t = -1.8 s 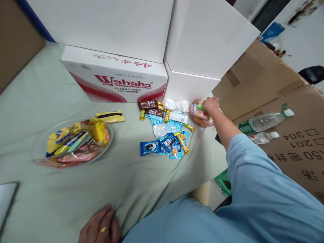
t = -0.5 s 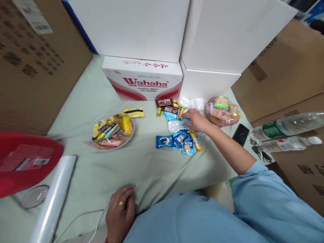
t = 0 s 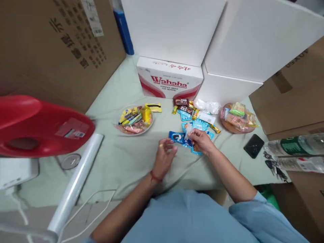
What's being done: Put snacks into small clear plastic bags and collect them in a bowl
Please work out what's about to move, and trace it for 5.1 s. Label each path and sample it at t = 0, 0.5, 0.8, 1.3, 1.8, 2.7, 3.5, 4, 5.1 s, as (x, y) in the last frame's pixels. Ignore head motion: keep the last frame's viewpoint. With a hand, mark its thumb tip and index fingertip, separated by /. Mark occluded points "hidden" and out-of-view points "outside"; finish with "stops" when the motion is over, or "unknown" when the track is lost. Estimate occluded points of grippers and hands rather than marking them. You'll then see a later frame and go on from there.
clear plastic bag: (189, 132) (188, 145) (186, 144) (183, 142) (183, 145) (179, 152) (181, 155) (173, 156) (175, 167)
left hand: (176, 148)/(171, 143) (176, 143)/(174, 146) (181, 150)/(178, 141) (176, 144)/(169, 140) (181, 141)/(176, 144) (166, 150)/(165, 150) (172, 142)/(168, 146) (165, 142)/(161, 145) (158, 187)/(161, 186)
right hand: (187, 134)/(191, 136) (195, 147)/(195, 145) (195, 146)/(196, 145) (190, 149)/(191, 148) (188, 149)/(188, 150) (187, 147)/(188, 149) (195, 152)/(196, 153) (186, 156)/(183, 155) (194, 155)/(196, 158)

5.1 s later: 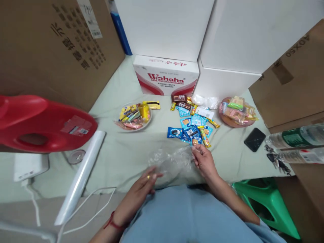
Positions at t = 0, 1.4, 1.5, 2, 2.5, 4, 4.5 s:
clear plastic bag: (173, 161) (174, 153) (174, 151) (176, 150) (175, 152) (178, 156) (176, 156)
left hand: (156, 178)/(159, 178) (162, 148)/(159, 149) (158, 146)/(155, 149) (151, 143)/(156, 147) (163, 158)/(157, 159) (162, 150)/(164, 142) (162, 155)/(163, 143)
right hand: (191, 148)/(193, 152) (195, 150)/(197, 154) (197, 150)/(198, 154) (201, 144)/(202, 141) (187, 139)/(188, 140) (195, 141)/(196, 145) (185, 109)/(185, 106)

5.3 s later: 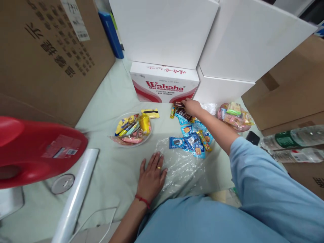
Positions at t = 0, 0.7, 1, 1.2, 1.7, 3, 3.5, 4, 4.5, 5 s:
clear plastic bag: (181, 169) (182, 166) (185, 172) (184, 172) (182, 174) (179, 174) (176, 171) (178, 160) stops
brown snack packets: (181, 109) (183, 111) (183, 158) (181, 164) (179, 163) (176, 164) (180, 163) stops
left hand: (164, 169)/(164, 156) (165, 169)/(164, 156) (165, 173)/(164, 159) (165, 172)/(164, 158) (165, 172)/(163, 159) (164, 172)/(161, 157) (155, 196)/(163, 186) (152, 158)/(147, 152) (171, 170)/(177, 161) (174, 168)/(177, 159)
right hand: (185, 108)/(182, 104) (190, 112)/(187, 108) (191, 154)/(183, 153) (188, 161)/(183, 160) (186, 163)/(179, 155) (179, 171)/(174, 157) (203, 190)/(199, 188) (199, 149)/(198, 150) (173, 145)/(173, 138) (175, 141)/(175, 140)

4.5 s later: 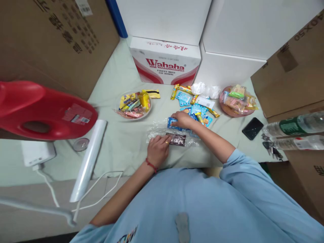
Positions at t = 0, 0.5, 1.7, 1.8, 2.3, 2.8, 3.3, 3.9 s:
clear plastic bag: (175, 138) (175, 137) (179, 139) (180, 139) (169, 135) (165, 135) (176, 143) (257, 95)
brown snack packets: (176, 140) (178, 139) (177, 138) (177, 138) (168, 135) (172, 138) (176, 142) (256, 95)
left hand: (167, 144)/(172, 137) (169, 143)/(174, 137) (177, 148)/(182, 139) (176, 148)/(182, 140) (172, 149)/(177, 147) (151, 146)/(157, 145) (175, 145)/(173, 137) (156, 153)/(158, 148)
right hand: (171, 124)/(171, 118) (172, 120)/(173, 120) (186, 142)/(182, 138) (190, 142)/(189, 137) (171, 133)/(171, 135) (166, 140)/(166, 136) (177, 144)/(175, 136) (266, 85)/(261, 87)

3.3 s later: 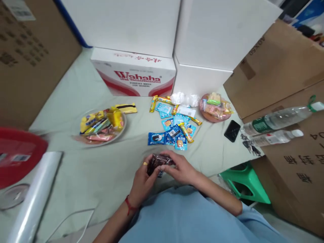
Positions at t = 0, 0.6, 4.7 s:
clear plastic bag: (161, 163) (232, 100) hidden
brown snack packets: (161, 162) (231, 100) hidden
clear plastic bowl: (102, 127) (102, 127) (141, 143)
left hand: (160, 166)/(157, 155) (138, 179)/(140, 173) (132, 174)/(140, 166)
right hand: (162, 165)/(159, 155) (237, 91)/(234, 93) (218, 99)/(216, 95)

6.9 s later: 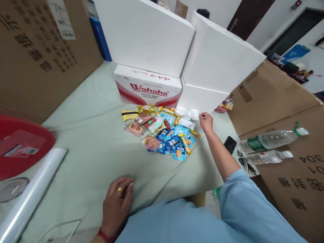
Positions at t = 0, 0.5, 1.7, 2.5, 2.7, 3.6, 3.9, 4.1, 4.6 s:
clear plastic bag: (194, 114) hidden (173, 155) (167, 153) (164, 153) (159, 159) (162, 159) (164, 157) (164, 157)
left hand: (131, 184)/(134, 179) (129, 186)/(133, 182) (167, 161)/(167, 159) (163, 154)/(158, 155) (156, 153)/(151, 157) (139, 164)/(142, 163) (144, 162)/(149, 160) (153, 173)/(153, 161) (158, 166)/(155, 167)

